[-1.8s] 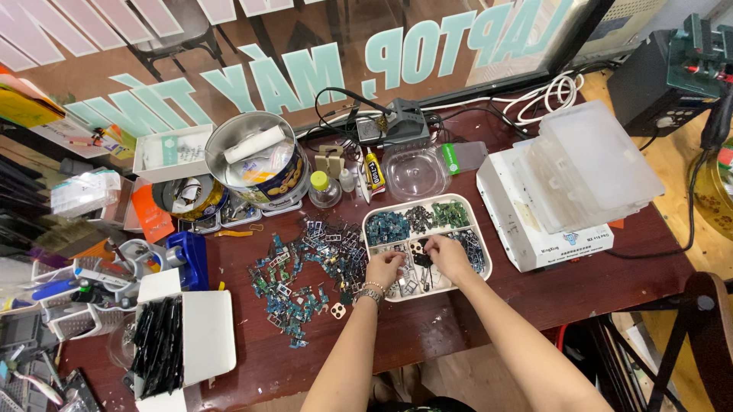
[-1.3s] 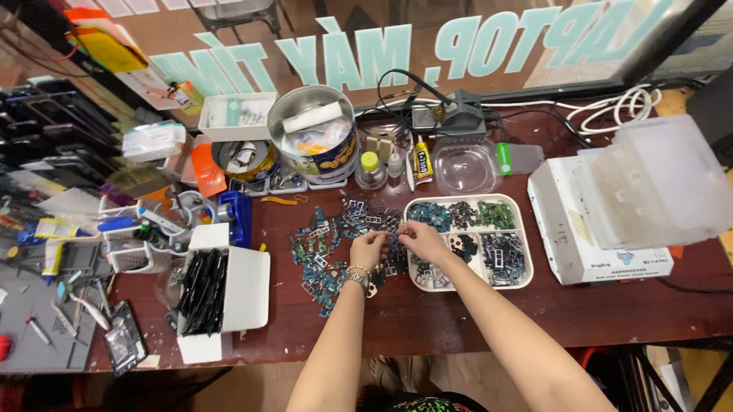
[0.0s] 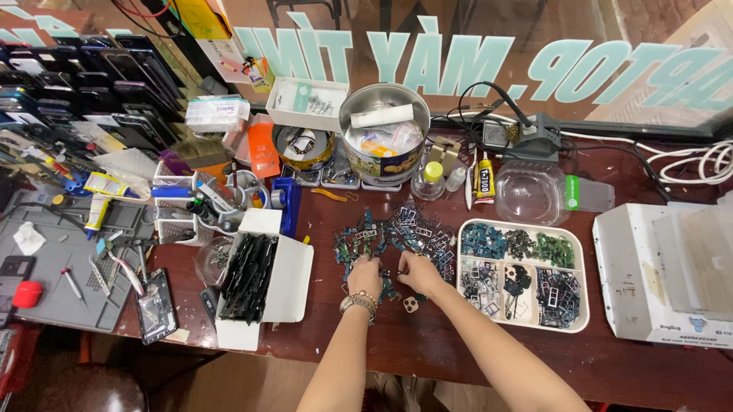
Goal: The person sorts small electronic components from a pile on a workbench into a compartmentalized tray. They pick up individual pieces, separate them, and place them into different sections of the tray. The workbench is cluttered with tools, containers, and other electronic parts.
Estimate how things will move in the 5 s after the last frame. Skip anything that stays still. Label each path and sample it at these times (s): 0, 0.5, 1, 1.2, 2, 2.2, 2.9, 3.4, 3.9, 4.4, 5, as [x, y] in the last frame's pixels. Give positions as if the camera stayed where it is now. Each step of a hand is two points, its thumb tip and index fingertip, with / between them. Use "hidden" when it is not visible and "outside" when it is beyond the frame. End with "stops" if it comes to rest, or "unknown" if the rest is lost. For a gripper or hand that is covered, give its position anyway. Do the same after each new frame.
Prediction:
small teal circuit board: hidden [411, 264] [439, 265] [459, 265] [515, 234] [504, 230] hidden hidden hidden hidden hidden
left hand: [377, 277]/[379, 268] [390, 258]/[386, 255] [433, 260]/[433, 259] [455, 262]/[455, 260] [483, 239]/[482, 232] [485, 242]/[485, 229] [465, 237]/[465, 231] [380, 246]/[381, 241] [386, 248]/[387, 245] [394, 240]/[397, 234] [430, 241]/[426, 235]
right hand: [399, 280]/[403, 268] [416, 260]/[415, 256] [442, 259]/[442, 256] [463, 263]/[463, 260] [523, 237]/[521, 232] [505, 233]/[507, 227] [479, 230]/[477, 225] [419, 255]/[416, 243] [416, 248]/[422, 240] [426, 252]/[429, 240] [447, 247]/[443, 241]

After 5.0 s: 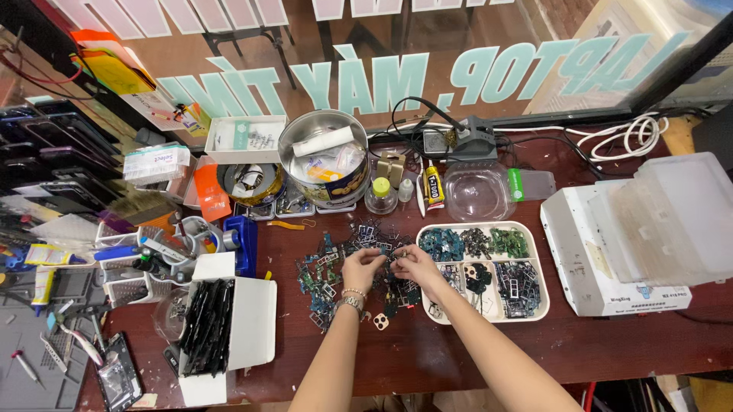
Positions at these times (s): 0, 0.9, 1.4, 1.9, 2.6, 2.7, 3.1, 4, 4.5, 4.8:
small teal circuit board: [391, 256] [432, 243] hidden hidden hidden hidden hidden hidden hidden hidden
left hand: [384, 257]/[379, 252] [411, 252]/[417, 247] [428, 257]/[428, 252] [460, 247]/[467, 229] [439, 243]/[444, 223] [422, 246]/[425, 230] [383, 259]/[379, 252] [316, 300]/[317, 296] [325, 305]/[325, 301] [333, 302]/[335, 293]
right hand: [400, 260]/[396, 254] [440, 249]/[440, 244] [458, 240]/[453, 234] [481, 237]/[484, 230] [452, 230]/[454, 225] [437, 233]/[438, 229] [396, 253]/[397, 247] [357, 307]/[356, 296] [356, 299]/[362, 292] [365, 294]/[370, 282]

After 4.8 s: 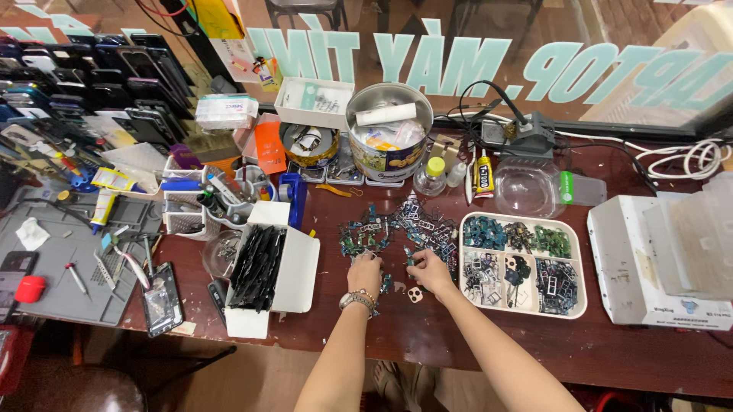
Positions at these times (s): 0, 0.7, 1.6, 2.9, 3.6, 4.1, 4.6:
narrow teal circuit board: [409, 256] [419, 267] [468, 267] [491, 227] hidden hidden hidden
left hand: [377, 270]/[380, 263] [381, 274]/[383, 259] [464, 268]/[465, 264] [483, 254]/[488, 230] [367, 253]/[364, 248] [368, 275]/[369, 267] [373, 272]/[376, 271]
right hand: [409, 269]/[415, 260] [417, 270]/[416, 267] [472, 268]/[470, 267] [499, 231]/[498, 222] [413, 257]/[410, 251] [390, 286]/[383, 268] [400, 279]/[408, 271]

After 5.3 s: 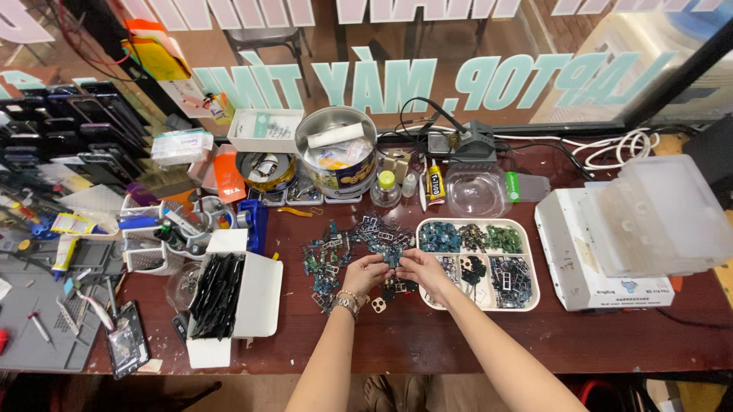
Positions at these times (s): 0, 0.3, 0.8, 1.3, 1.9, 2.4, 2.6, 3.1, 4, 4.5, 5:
bunch of blue circuit boards: [392, 259] [416, 257] [440, 233] [424, 236] hidden hidden hidden hidden hidden hidden hidden
dark SIM card tray: hidden hidden hidden hidden hidden hidden hidden hidden [382, 236] [443, 256] [471, 281]
left hand: [385, 266]/[384, 258] [410, 263]/[409, 259] [418, 244]/[417, 242] [410, 241]/[414, 234] [401, 249]/[403, 241] [340, 256]/[336, 254] [346, 249]/[341, 246] [354, 246]/[342, 244] [374, 242]/[375, 242] [442, 268]/[436, 260] [459, 282]/[457, 276]
right hand: [403, 259]/[400, 256] [425, 262]/[423, 256] [443, 240]/[445, 233] [438, 241]/[433, 240] [422, 244]/[424, 237] [384, 247]/[386, 241] [376, 252]/[377, 247] [371, 251]/[372, 246] [397, 239]/[389, 236] [447, 263]/[445, 265] [478, 287]/[477, 285]

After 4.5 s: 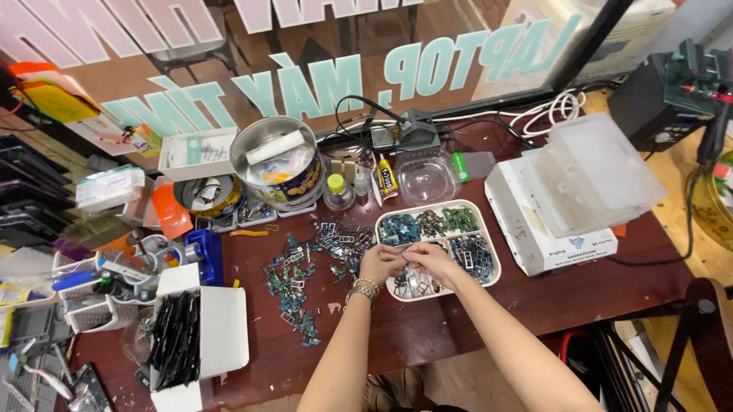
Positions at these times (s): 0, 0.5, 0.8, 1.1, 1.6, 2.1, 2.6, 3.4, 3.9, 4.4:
dark SIM card tray: [402, 248] [434, 266] [424, 245] [425, 242] [468, 256] hidden hidden hidden hidden hidden
left hand: [404, 260]/[397, 253] [423, 270]/[421, 264] [424, 254]/[423, 256] [429, 251]/[425, 254] [457, 258]/[459, 247] [399, 253]/[403, 251] [359, 280]/[357, 268] [343, 281]/[339, 277] [344, 287]/[341, 284] [357, 253]/[358, 251]
right hand: [406, 255]/[405, 256] [441, 271]/[440, 269] [439, 246]/[430, 237] [435, 247]/[426, 235] [475, 251]/[478, 241] [419, 247]/[418, 241] [373, 260]/[372, 255] [368, 275]/[365, 265] [365, 273]/[367, 267] [371, 251]/[368, 251]

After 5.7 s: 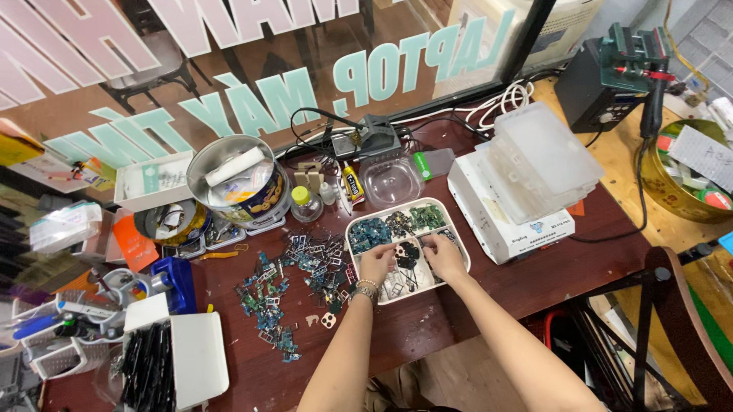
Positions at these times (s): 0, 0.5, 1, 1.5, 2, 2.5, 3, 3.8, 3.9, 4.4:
gold camera lens frame: [329, 320] [329, 320] [329, 320] [331, 323] [335, 295] [340, 268] [372, 253] [397, 253] [396, 253] [403, 256]
left hand: [392, 250]/[396, 246] [325, 286]/[323, 284] [328, 321]/[317, 315] [326, 320]/[319, 313] [334, 308]/[329, 308] [336, 268]/[341, 262] [368, 255]/[365, 251] [390, 272]/[397, 259] [388, 268]/[394, 255] [317, 267]/[320, 263]
right hand: [425, 250]/[425, 240] [353, 286]/[351, 278] [346, 283]/[340, 280] [341, 279]/[342, 271] [351, 269]/[344, 265] [363, 254]/[356, 255] [376, 249]/[373, 249] [417, 252]/[408, 242] [412, 249]/[405, 242] [352, 258]/[350, 251]

